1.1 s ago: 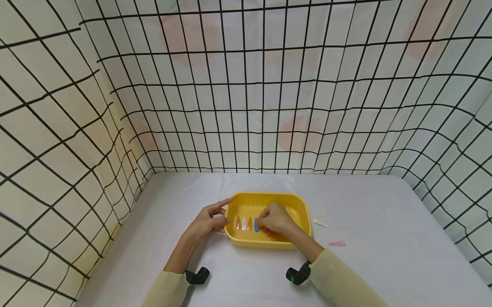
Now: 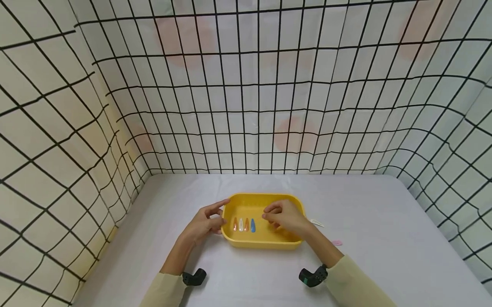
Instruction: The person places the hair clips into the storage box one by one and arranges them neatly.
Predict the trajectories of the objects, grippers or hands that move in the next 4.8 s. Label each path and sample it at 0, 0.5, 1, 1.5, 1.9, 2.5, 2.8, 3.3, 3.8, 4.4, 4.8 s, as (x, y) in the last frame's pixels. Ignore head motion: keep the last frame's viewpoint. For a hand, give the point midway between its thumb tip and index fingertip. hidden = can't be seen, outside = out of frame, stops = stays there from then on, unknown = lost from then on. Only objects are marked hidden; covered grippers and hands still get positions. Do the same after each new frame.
pink hair clip: (336, 243) (336, 243) (336, 243) (336, 243) (336, 243) (336, 243) (334, 241) (332, 237) (334, 232) (327, 222) (321, 214)
right hand: (267, 214) (289, 206) (314, 210) (327, 218) (334, 229) (333, 238) (331, 241) (334, 239) (335, 229) (328, 219) (322, 211)

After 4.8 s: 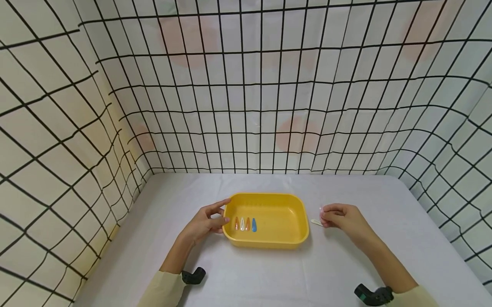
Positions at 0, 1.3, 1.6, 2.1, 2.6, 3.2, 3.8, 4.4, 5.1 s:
pink hair clip: (322, 214) (279, 207) (272, 210) (264, 221) (260, 223) stops
right hand: (323, 211) (282, 207) (274, 208) (265, 219) (264, 223) (264, 224) (266, 217) (287, 206) (312, 208)

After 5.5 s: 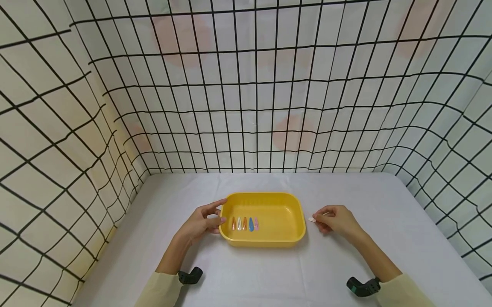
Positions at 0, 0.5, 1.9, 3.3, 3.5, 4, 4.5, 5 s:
cream hair clip: (314, 220) (315, 218) (318, 216) (312, 205) (307, 204) (289, 204) (272, 208) (265, 218)
right hand: (317, 217) (321, 218) (320, 216) (315, 201) (310, 199) (292, 201) (275, 206) (268, 216)

